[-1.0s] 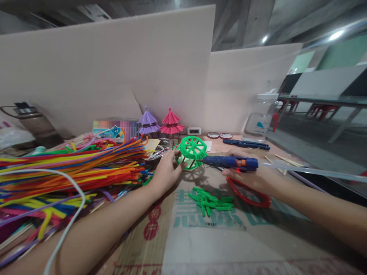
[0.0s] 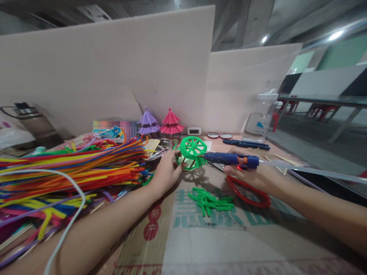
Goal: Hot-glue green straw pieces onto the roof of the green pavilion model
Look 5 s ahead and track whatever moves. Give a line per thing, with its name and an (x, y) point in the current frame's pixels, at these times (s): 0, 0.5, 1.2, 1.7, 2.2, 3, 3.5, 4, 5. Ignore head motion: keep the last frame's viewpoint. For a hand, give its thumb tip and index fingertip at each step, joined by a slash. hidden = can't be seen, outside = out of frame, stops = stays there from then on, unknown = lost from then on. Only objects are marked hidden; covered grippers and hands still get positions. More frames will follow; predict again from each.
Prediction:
blue hot glue gun: (235, 160) (234, 161) (237, 160) (235, 161) (233, 162) (232, 163) (233, 158) (214, 131) (216, 136)
right hand: (222, 165)/(231, 167) (221, 168)/(227, 168) (222, 165)/(232, 167) (221, 165)/(230, 168) (220, 167)/(231, 169) (220, 169)/(226, 167) (223, 168)/(226, 167) (211, 138)/(214, 138) (228, 159)/(231, 158)

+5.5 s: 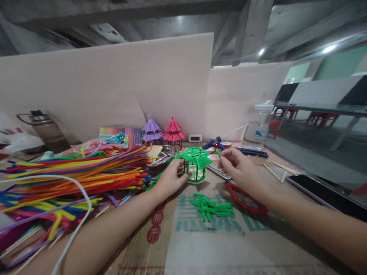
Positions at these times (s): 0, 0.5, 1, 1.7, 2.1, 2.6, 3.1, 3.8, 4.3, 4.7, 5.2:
short green straw piece: (218, 154) (214, 171) (210, 172) (209, 172) stops
right hand: (220, 158)/(220, 161) (216, 172)/(219, 182) (214, 177)/(218, 187) (213, 177)/(217, 187) (211, 178)/(215, 188) (211, 177)/(217, 188) (209, 178)/(215, 190) (207, 179)/(212, 190) (209, 175)/(217, 188) (208, 185)/(204, 164) (209, 182)/(204, 166)

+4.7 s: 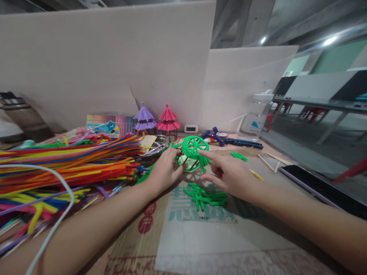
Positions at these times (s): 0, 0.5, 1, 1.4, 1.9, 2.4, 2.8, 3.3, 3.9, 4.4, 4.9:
right hand: (202, 176)/(199, 154) (203, 172)/(199, 156) (202, 173)/(199, 157) (203, 175)/(205, 167) (203, 167)/(206, 180) (201, 167)/(208, 179) (201, 166)/(208, 177) (202, 170)/(209, 176) (204, 171)/(203, 170) (203, 170)/(202, 172) (202, 180)/(204, 179)

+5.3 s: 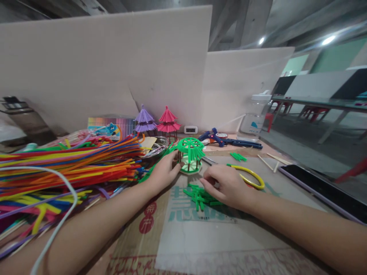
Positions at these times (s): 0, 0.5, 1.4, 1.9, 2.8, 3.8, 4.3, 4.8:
green pavilion model: (190, 156) (190, 155) (193, 156) (194, 155) (186, 149) (187, 155) stops
short green straw piece: (189, 157) (188, 162) (191, 171) (194, 174) (186, 157) (179, 154) stops
left hand: (183, 163)/(184, 159) (181, 163)/(185, 154) (180, 163)/(183, 152) (179, 162)/(183, 151) (181, 158)/(181, 149) (179, 160)/(180, 153) (179, 161)/(183, 151) (180, 159)/(182, 151)
right hand: (202, 180)/(207, 185) (211, 154)/(211, 166) (210, 155)/(212, 170) (205, 158)/(212, 170) (210, 155)/(212, 162) (210, 152)/(213, 164) (222, 141)/(227, 153) (211, 158)/(216, 165)

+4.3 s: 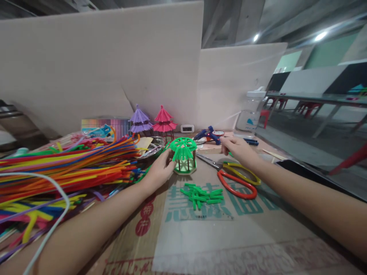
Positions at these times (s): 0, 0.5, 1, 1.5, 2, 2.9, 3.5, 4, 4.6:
blue hot glue gun: (208, 134) (208, 134) (208, 134) (204, 135) (225, 145) (223, 167) stops
short green straw piece: (175, 154) (175, 155) (178, 156) (176, 157) (181, 166) stops
right hand: (217, 139)/(223, 151) (207, 157)/(212, 163) (218, 144)/(217, 135) (207, 143)/(210, 142) (220, 153)/(217, 155) (217, 171)/(223, 167) (216, 172)/(221, 169) stops

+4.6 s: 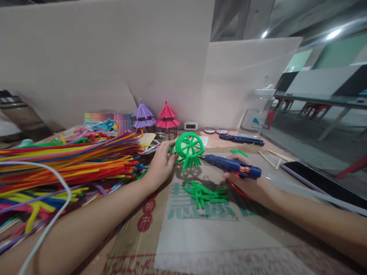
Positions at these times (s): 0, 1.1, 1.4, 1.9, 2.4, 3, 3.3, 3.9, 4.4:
short green straw piece: (185, 164) (183, 159) (183, 159) (181, 158) (181, 156) (181, 157) (182, 158) (184, 161) (186, 163)

